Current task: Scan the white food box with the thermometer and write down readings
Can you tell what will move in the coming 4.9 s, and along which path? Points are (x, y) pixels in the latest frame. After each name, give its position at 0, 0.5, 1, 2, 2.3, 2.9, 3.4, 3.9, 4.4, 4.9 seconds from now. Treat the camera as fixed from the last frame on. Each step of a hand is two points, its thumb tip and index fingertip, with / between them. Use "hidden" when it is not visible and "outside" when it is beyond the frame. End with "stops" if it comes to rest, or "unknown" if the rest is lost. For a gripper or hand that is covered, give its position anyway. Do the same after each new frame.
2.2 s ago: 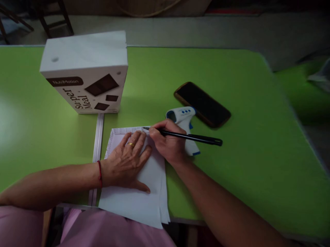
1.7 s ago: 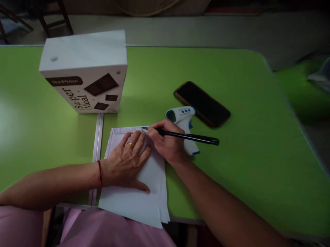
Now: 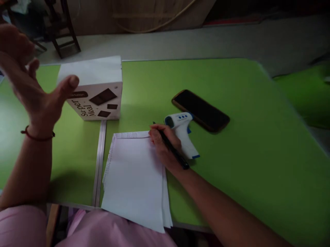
white Super Meal food box: (94, 89) (101, 93) (129, 126) (123, 130) (123, 130) (122, 130) (124, 130) (124, 129) (105, 95) (99, 92)
white and blue infrared thermometer: (183, 132) (183, 132) (183, 132) (162, 146) (150, 144) (146, 145) (146, 147) (170, 125) (161, 129) (159, 123)
black pen: (171, 146) (172, 145) (142, 170) (142, 170) (142, 170) (142, 170) (142, 170) (142, 170) (142, 170) (146, 149)
left hand: (46, 91)/(30, 24) (91, 117)/(99, 101) (108, 141)/(123, 122) (105, 147)/(117, 133) (106, 148)/(118, 134) (106, 148)/(118, 134) (106, 147)/(116, 136) (105, 146)/(117, 135) (95, 122)/(102, 100) (88, 127)/(74, 125)

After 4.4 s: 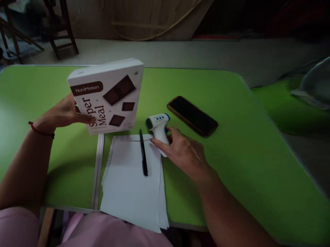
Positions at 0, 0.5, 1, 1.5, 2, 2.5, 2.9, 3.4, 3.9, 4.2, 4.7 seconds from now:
white Super Meal food box: (108, 97) (102, 94) stops
black pen: (143, 152) (147, 151) (175, 158) (176, 147) (173, 146) (173, 146) (173, 146) (174, 146) stops
left hand: (97, 123)/(104, 102) (89, 128)/(74, 126) (127, 180)/(130, 152) stops
right hand: (151, 139)/(164, 132) (142, 146)/(135, 135) (152, 139)/(150, 137) (145, 138)/(147, 138) (145, 137)/(146, 140) (145, 138)/(146, 141) (146, 137)/(147, 141) stops

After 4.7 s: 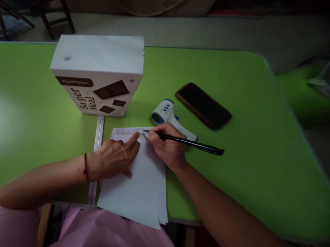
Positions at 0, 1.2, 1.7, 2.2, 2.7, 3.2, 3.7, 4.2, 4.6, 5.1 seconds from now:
white Super Meal food box: (99, 77) (99, 77) (99, 77) (99, 77) (99, 77) (107, 78) (135, 121) (132, 125) (135, 127) (137, 126)
white and blue infrared thermometer: (170, 118) (170, 118) (170, 118) (170, 118) (170, 118) (170, 118) (173, 127) (255, 117) (179, 151) (180, 152)
black pen: (184, 141) (186, 141) (185, 140) (153, 145) (162, 163) stops
left hand: (127, 176)/(132, 147) (128, 175)/(132, 147) (128, 174)/(132, 147) (126, 172)/(128, 149) (70, 96)/(73, 77) (89, 99)/(94, 86) (111, 144)/(129, 118) (110, 148)/(125, 129) (112, 153)/(125, 123) (113, 153)/(126, 123)
right hand: (152, 131)/(151, 135) (154, 130)/(154, 134) (153, 131)/(153, 134) (156, 133)/(144, 125) (144, 147)/(147, 126) (144, 147)/(146, 127) (164, 132)/(163, 118) (218, 139)/(200, 119) (171, 165)/(152, 145) (172, 165)/(153, 145)

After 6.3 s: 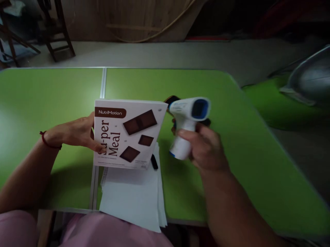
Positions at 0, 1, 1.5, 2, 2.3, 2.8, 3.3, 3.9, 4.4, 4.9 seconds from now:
white Super Meal food box: (128, 134) (96, 94) (93, 92) stops
white and blue infrared thermometer: (187, 123) (160, 127) stops
black pen: (154, 161) (145, 138) (154, 140) (174, 155) (177, 147) (169, 143) (167, 143) (170, 143) (169, 144) (172, 144)
left hand: (107, 154)/(122, 133) (88, 115)/(89, 103) (102, 147)/(99, 137) (138, 192)/(144, 161) (139, 192)/(144, 159) (139, 193)/(143, 159) stops
right hand: (175, 130)/(174, 127) (153, 143)/(147, 139) (157, 139)/(148, 129) (163, 147)/(155, 137) (148, 141)/(150, 140) (146, 138)/(147, 141) (145, 138)/(146, 142) (146, 138)/(147, 141) stops

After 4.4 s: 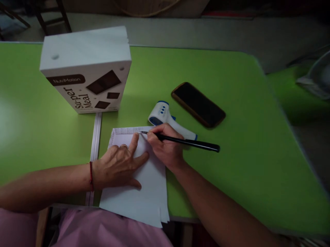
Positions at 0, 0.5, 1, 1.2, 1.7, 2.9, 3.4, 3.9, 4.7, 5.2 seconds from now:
white Super Meal food box: (88, 71) (88, 71) (88, 71) (88, 71) (88, 71) (88, 71) (88, 71) (85, 79) (109, 105) (132, 131)
white and blue infrared thermometer: (166, 119) (166, 119) (166, 119) (166, 119) (166, 119) (166, 119) (166, 119) (166, 119) (171, 117) (188, 159)
black pen: (180, 141) (183, 140) (181, 140) (183, 140) (183, 140) (159, 147) (154, 145) stops
left hand: (137, 188)/(143, 154) (137, 188)/(143, 154) (137, 188)/(143, 154) (137, 188)/(143, 154) (137, 188)/(143, 153) (135, 187)/(143, 154) (72, 94)/(26, 49) (90, 98)/(91, 88) unknown
right hand: (150, 132)/(151, 136) (152, 131)/(152, 135) (152, 131)/(152, 136) (152, 131)/(152, 136) (153, 131)/(153, 136) (155, 132)/(145, 128) (153, 139)/(148, 128) (152, 139)/(148, 129) (164, 125)/(169, 119) (195, 171)/(159, 148)

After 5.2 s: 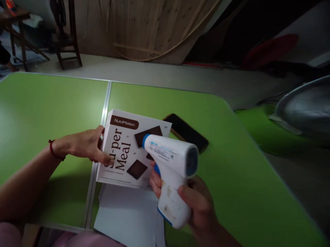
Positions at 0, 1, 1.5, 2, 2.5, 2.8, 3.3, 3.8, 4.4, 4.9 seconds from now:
white Super Meal food box: (132, 149) (135, 148) (136, 148) (142, 149) (98, 107) (98, 103) stops
white and blue infrared thermometer: (172, 173) (169, 171) (170, 170) (169, 163) (165, 148) stops
black pen: (151, 166) (151, 166) (151, 166) (151, 166) (151, 166) (152, 167) (188, 186) (188, 178) (181, 173) (183, 173)
left hand: (116, 167)/(131, 142) (117, 168)/(123, 142) (117, 167)/(124, 141) (112, 167)/(124, 154) (90, 130)/(93, 112) (86, 127)/(76, 124) (137, 205)/(139, 173) (132, 203)/(136, 172) stops
right hand: (180, 185)/(154, 166) (161, 181)/(152, 170) (167, 181)/(152, 167) (156, 144)/(161, 142) (149, 156)/(150, 152) (150, 165)/(140, 155) (174, 165)/(158, 160) (156, 162)/(156, 159) (153, 160)/(153, 163) (154, 161)/(154, 163)

